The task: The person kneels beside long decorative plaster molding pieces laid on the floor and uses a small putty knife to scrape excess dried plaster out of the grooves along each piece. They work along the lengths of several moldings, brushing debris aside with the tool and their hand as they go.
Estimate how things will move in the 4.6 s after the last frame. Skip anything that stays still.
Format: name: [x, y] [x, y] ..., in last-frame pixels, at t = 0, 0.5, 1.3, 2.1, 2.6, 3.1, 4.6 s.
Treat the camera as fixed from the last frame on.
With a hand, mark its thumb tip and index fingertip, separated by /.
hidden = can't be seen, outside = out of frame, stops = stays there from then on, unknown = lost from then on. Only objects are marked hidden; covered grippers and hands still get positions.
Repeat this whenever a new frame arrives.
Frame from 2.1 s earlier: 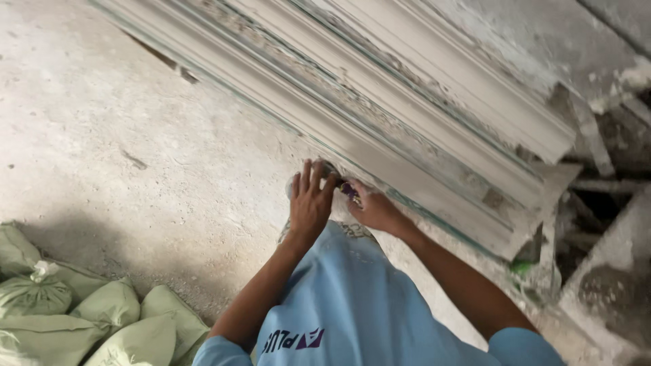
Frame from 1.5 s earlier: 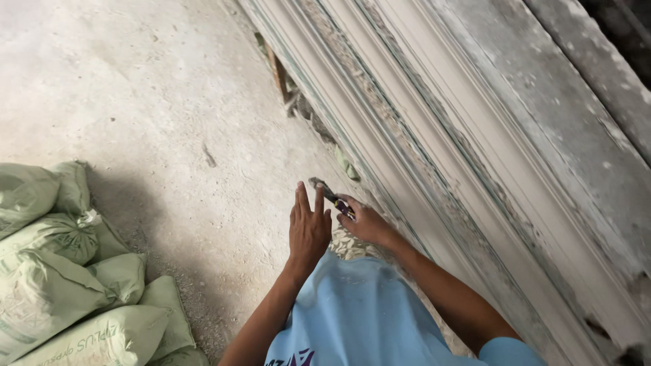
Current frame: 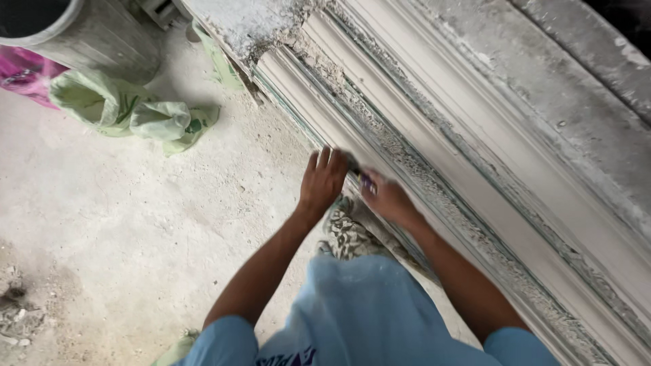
small putty knife with purple handle: [359, 173] [366, 154] [293, 84] [313, 85] [297, 77] [311, 95] [316, 100]
left hand: [342, 173]/[342, 155] [357, 149]/[357, 143] [291, 86]/[292, 79] [296, 92]/[287, 68] [287, 81]/[290, 70] [295, 92]/[307, 90] [301, 92]/[322, 101]
right hand: [363, 189]/[365, 167] [365, 164]/[367, 149] [295, 92]/[300, 83] [315, 90]/[312, 99] [292, 79]/[301, 87] [370, 182]/[395, 180] [414, 235]/[457, 280]

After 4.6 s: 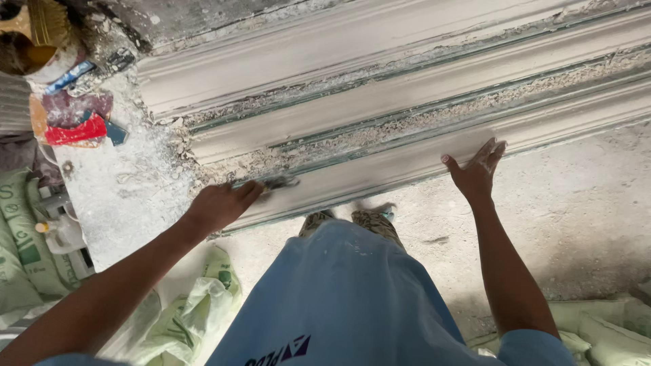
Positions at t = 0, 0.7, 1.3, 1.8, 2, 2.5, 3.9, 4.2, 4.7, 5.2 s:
small putty knife with purple handle: [264, 185] [244, 184] [367, 148] [491, 117] [411, 145] [514, 120] [596, 98] [536, 104] [635, 76] [495, 123]
left hand: [249, 196]/[268, 180] [245, 190]/[248, 176] [352, 161]/[365, 137] [493, 120]/[502, 110] [382, 159]/[409, 146] [510, 130]/[514, 115] [577, 104]/[575, 104] [526, 109]/[539, 99] [634, 80]/[632, 76] [469, 135]/[492, 119]
right hand: [439, 154]/[500, 136] [437, 157]/[496, 137] [475, 146]/[534, 131] [468, 150]/[522, 133] [468, 147]/[520, 133] [467, 150]/[515, 135] [461, 158]/[509, 140] [510, 150]/[518, 141] [575, 123]/[624, 108] [624, 105]/outside

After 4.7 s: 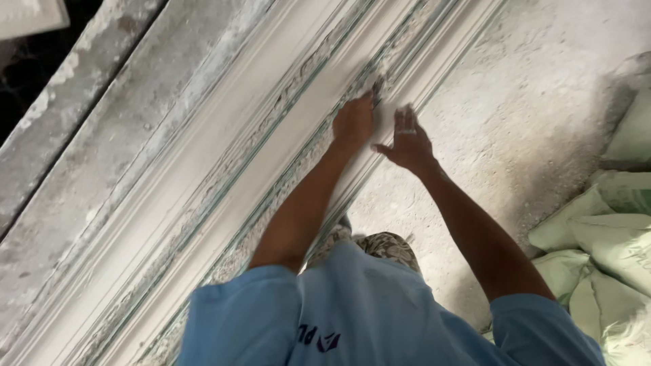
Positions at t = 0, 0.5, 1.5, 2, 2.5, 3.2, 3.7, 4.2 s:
small putty knife with purple handle: [373, 94] [305, 195] [399, 52] [372, 108] [372, 99] [433, 21] outside [388, 89]
left hand: [372, 99]/[374, 92] [291, 222]/[299, 196] [399, 61]/[387, 66] [364, 134]/[369, 112] [353, 122]/[363, 99] [420, 39]/[421, 22] outside/[437, 2] [376, 113]/[387, 89]
right hand: [370, 146]/[400, 105] [400, 101]/[436, 58] [435, 59]/[455, 6] [437, 60]/[474, 9] [441, 63]/[472, 17] [479, 24]/[479, 9] outside outside

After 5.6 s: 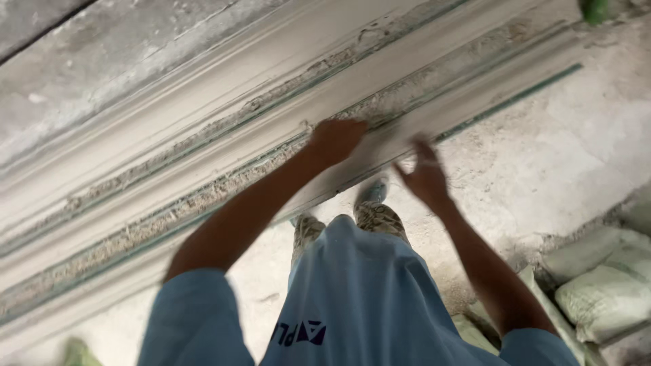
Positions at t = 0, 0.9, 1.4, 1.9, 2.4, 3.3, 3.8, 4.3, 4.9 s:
small putty knife with purple handle: [372, 125] [327, 149] [391, 111] [366, 136] [501, 65] [511, 63] [547, 40] [424, 95] [493, 74]
left hand: [362, 137]/[365, 131] [311, 163]/[318, 148] [381, 128]/[379, 105] [339, 158]/[360, 138] [481, 81]/[488, 67] [494, 85]/[494, 76] [542, 56]/[540, 43] [416, 108]/[407, 94] [492, 95]/[493, 64]
right hand: [391, 164]/[413, 132] [411, 143]/[470, 105] [403, 143]/[460, 109] [500, 95]/[548, 68] [494, 97]/[547, 68] [488, 102]/[549, 66] [487, 104]/[543, 71] stops

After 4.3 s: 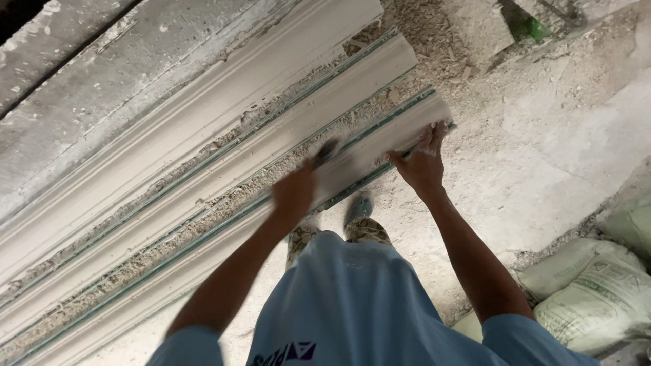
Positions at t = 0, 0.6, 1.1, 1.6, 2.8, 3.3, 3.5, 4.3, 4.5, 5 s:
small putty knife with purple handle: [320, 157] [379, 134] [384, 116] [353, 138] [218, 322] outside outside outside outside outside
left hand: [312, 170]/[305, 156] [380, 153]/[377, 124] [377, 127]/[369, 115] [346, 151]/[340, 140] [221, 320]/[223, 318] outside outside outside outside outside
right hand: [385, 156]/[434, 125] [385, 157]/[431, 124] [385, 158]/[432, 126] [384, 158]/[433, 127] [227, 273]/[235, 267] outside outside outside outside outside

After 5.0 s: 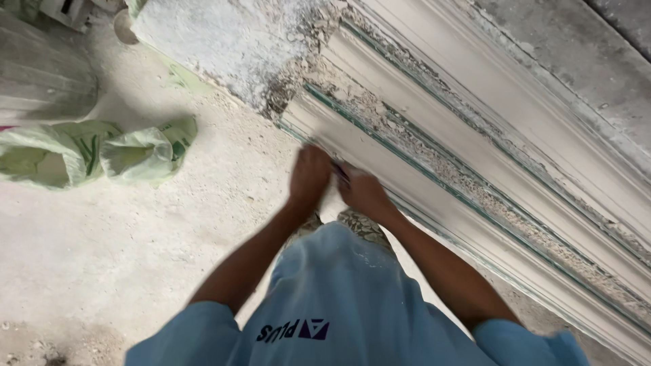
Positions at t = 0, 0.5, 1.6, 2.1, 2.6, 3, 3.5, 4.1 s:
small putty knife with purple handle: [337, 168] [352, 178] [323, 159] [285, 119] [335, 151] [385, 186] [391, 193] [375, 180]
left hand: [322, 169]/[320, 154] [326, 165]/[324, 155] [311, 174]/[310, 164] [262, 117]/[285, 119] [313, 142]/[333, 150] [370, 179]/[386, 183] [372, 183]/[386, 186] [355, 172]/[370, 175]
right hand: [343, 183]/[341, 166] [348, 187]/[342, 166] [358, 220]/[366, 202] [426, 221]/[462, 246] [428, 220]/[468, 248] [428, 219]/[473, 250] [424, 222]/[470, 252] [423, 222]/[467, 252]

